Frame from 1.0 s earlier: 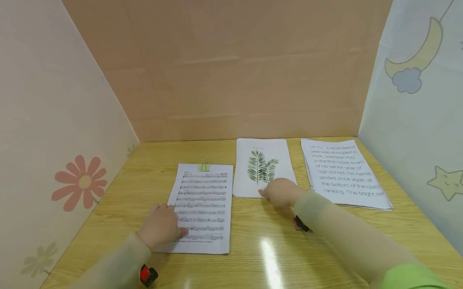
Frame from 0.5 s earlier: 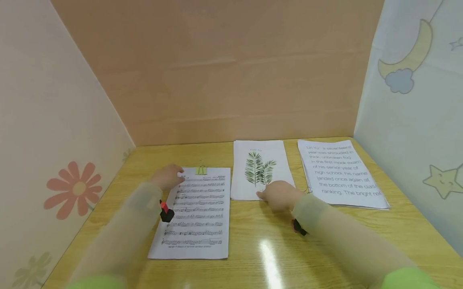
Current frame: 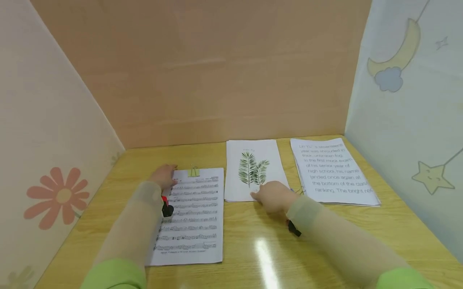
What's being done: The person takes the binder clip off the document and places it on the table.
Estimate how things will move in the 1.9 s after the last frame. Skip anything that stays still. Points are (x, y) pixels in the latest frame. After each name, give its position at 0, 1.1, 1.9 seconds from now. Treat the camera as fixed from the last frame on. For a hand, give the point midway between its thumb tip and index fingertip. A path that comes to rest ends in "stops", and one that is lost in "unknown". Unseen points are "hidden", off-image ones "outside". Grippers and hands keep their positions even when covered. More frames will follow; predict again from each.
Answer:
sheet music document: (190, 214) (191, 215) (219, 219)
yellow binder clip: (194, 173) (183, 167) (211, 167)
left hand: (178, 176) (164, 170) (189, 170)
right hand: (259, 200) (261, 198) (273, 189)

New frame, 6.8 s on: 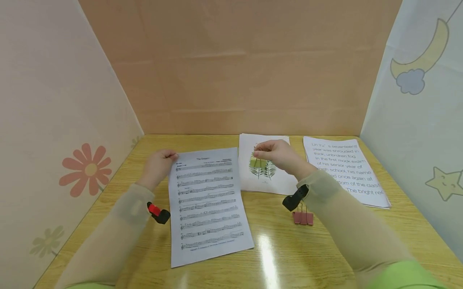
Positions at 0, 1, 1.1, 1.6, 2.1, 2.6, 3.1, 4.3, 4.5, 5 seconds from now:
yellow binder clip: hidden (241, 190) (240, 190) (232, 199) (230, 202) stops

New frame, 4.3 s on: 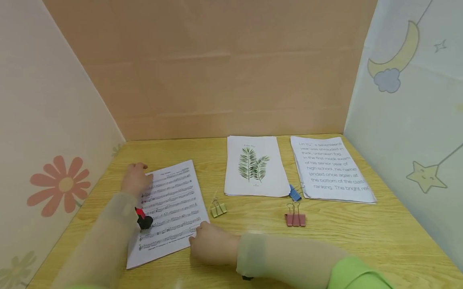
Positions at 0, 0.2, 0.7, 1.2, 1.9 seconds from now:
sheet music document: (169, 210) (168, 209) (169, 203) (170, 190) hidden
left hand: (151, 175) (170, 196) (176, 246) (175, 228) unknown

